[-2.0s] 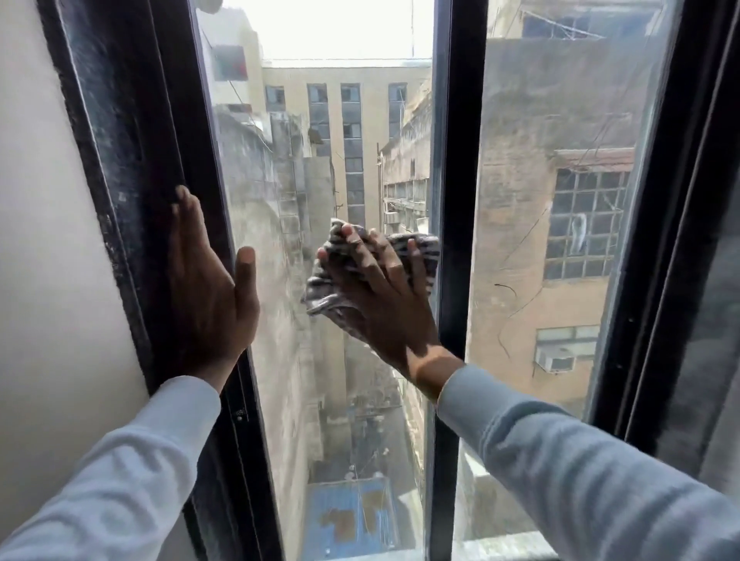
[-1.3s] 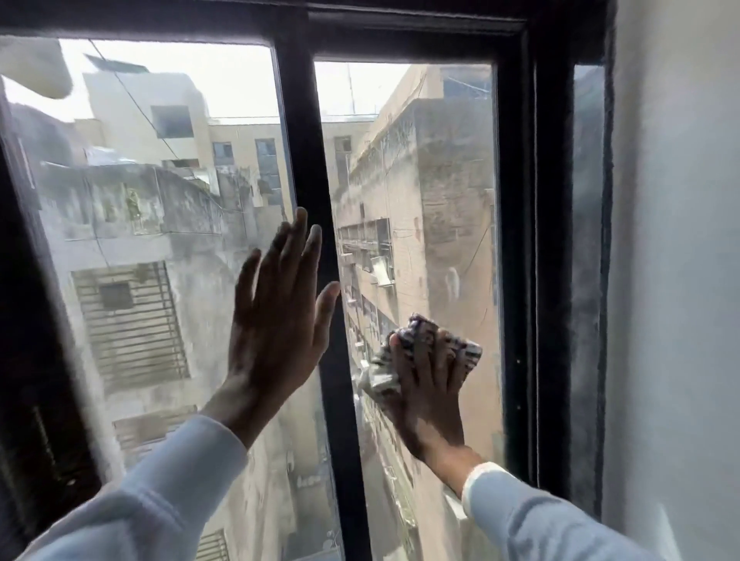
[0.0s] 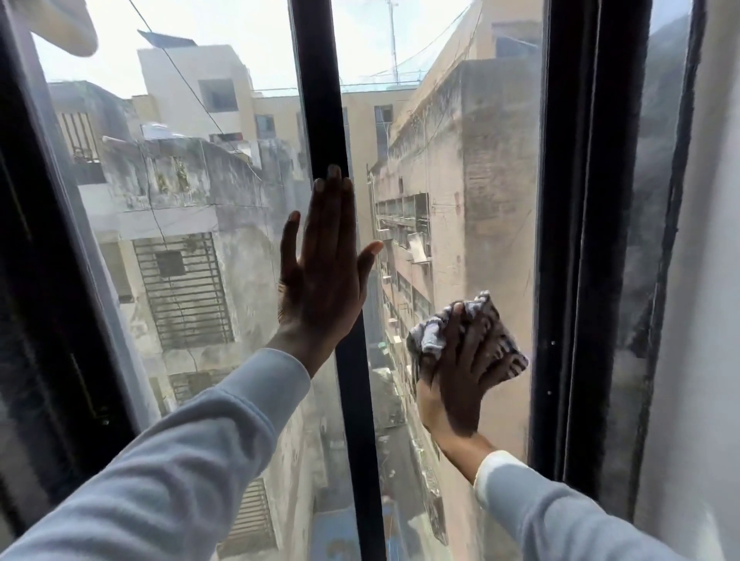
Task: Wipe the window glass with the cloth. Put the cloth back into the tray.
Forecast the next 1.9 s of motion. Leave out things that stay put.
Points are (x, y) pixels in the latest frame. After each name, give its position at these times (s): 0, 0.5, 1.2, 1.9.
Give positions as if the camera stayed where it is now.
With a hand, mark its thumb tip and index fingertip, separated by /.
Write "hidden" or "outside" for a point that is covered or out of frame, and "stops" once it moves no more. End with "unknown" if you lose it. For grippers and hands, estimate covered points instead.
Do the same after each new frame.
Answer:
blue and white checked cloth: (468, 339) (460, 346) (435, 475) hidden
left hand: (372, 236)/(335, 180) (377, 241)/(341, 181) (333, 330)/(342, 372) outside
right hand: (434, 342)/(471, 305) (436, 357)/(451, 319) (562, 357)/(423, 400) unknown

